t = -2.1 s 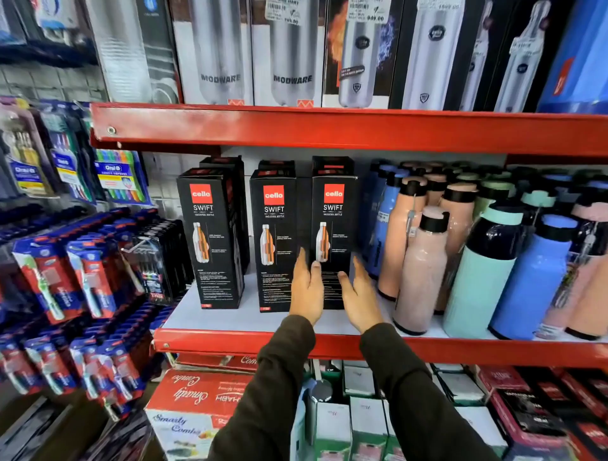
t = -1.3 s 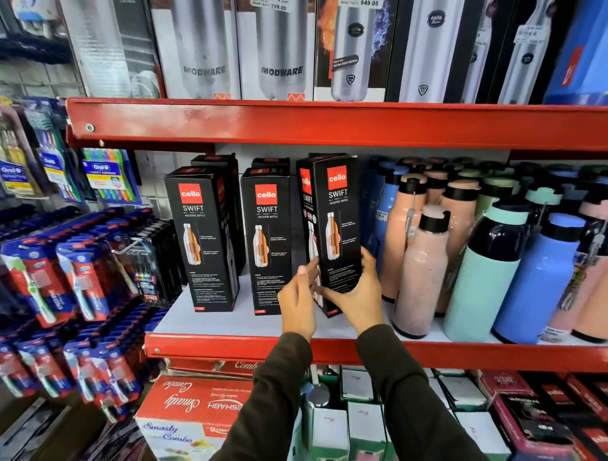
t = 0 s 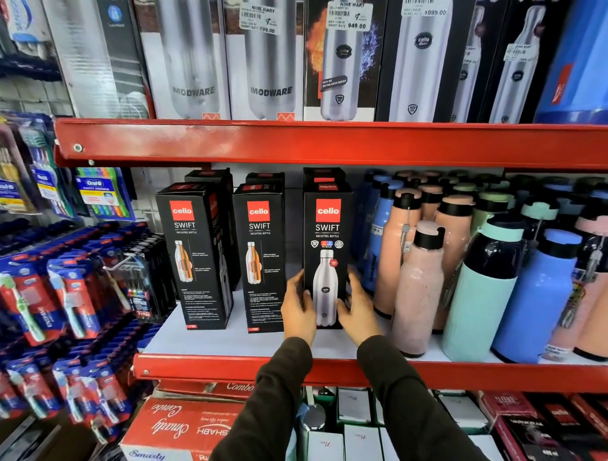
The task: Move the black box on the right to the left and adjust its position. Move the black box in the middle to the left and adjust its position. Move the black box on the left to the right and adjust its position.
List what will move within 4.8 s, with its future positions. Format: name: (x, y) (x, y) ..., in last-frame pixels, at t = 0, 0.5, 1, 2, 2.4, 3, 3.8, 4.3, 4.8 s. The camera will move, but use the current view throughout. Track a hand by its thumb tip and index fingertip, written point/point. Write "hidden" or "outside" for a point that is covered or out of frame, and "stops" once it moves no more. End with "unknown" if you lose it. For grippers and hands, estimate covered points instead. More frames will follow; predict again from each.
black Cello Swift bottle box: (196, 258) (196, 258) (196, 258) (196, 258) (196, 258) (196, 258) (196, 258) (185, 254) (182, 254)
left hand: (306, 294)/(305, 271) (293, 294)/(285, 271) (241, 282)/(239, 275) (228, 288)/(231, 272) (235, 295)/(236, 278) (240, 299)/(239, 277) (165, 282)/(159, 264) (145, 287)/(171, 281) (155, 283)/(160, 268)
right hand: (337, 301)/(343, 266) (342, 295)/(351, 277) (281, 305)/(288, 282) (248, 312)/(279, 267) (271, 308)/(278, 277) (274, 304)/(280, 278) (200, 296)/(214, 270) (169, 309)/(203, 271) (170, 303)/(204, 258)

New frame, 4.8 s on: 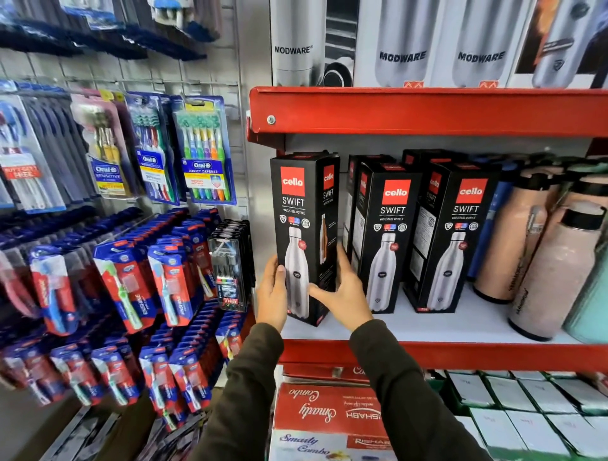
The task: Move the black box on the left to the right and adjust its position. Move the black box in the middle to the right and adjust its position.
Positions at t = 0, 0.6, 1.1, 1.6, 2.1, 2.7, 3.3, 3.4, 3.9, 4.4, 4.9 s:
black Cello Swift bottle box: (385, 239) (385, 239) (385, 239) (385, 239) (385, 239) (386, 237) (390, 247) (392, 250) (397, 258) stops
black Cello Swift bottle box: (305, 238) (314, 239) (314, 242) (316, 255) stops
left hand: (280, 268)/(276, 253) (294, 272)/(294, 257) (294, 277)/(293, 266) (296, 299)/(295, 288) (300, 313)/(287, 292) (369, 270)/(352, 257) (370, 279)/(361, 269) (371, 283)/(363, 273) (376, 296)/(367, 285) (419, 304)/(406, 280) (447, 260)/(426, 243)
right hand: (307, 287)/(333, 242) (328, 284)/(334, 254) (330, 279)/(334, 266) (337, 300)/(336, 285) (358, 302)/(360, 285) (402, 276)/(405, 265) (410, 288)/(406, 280) (412, 294)/(409, 285) (425, 307)/(418, 295) (467, 295)/(460, 284) (479, 264)/(475, 251)

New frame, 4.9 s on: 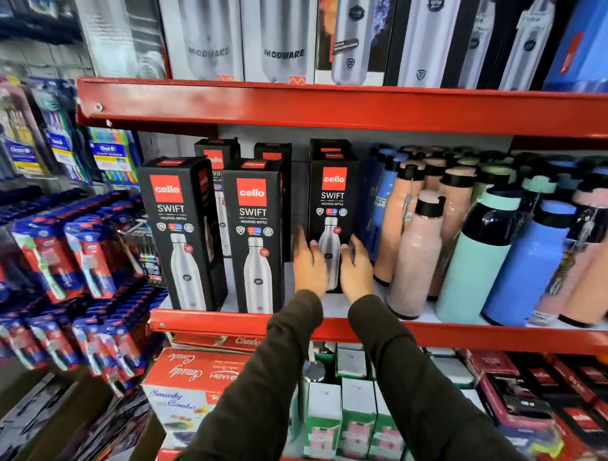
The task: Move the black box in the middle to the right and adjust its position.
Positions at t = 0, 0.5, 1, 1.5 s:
black Cello Swift bottle box: (332, 224) (332, 230) (335, 241) (335, 242)
left hand: (312, 242)/(301, 226) (309, 249)/(309, 238) (309, 263)/(308, 251) (308, 269)/(306, 255)
right hand: (345, 247)/(351, 235) (349, 255)/(350, 248) (355, 271)/(356, 263) (354, 276)/(356, 266)

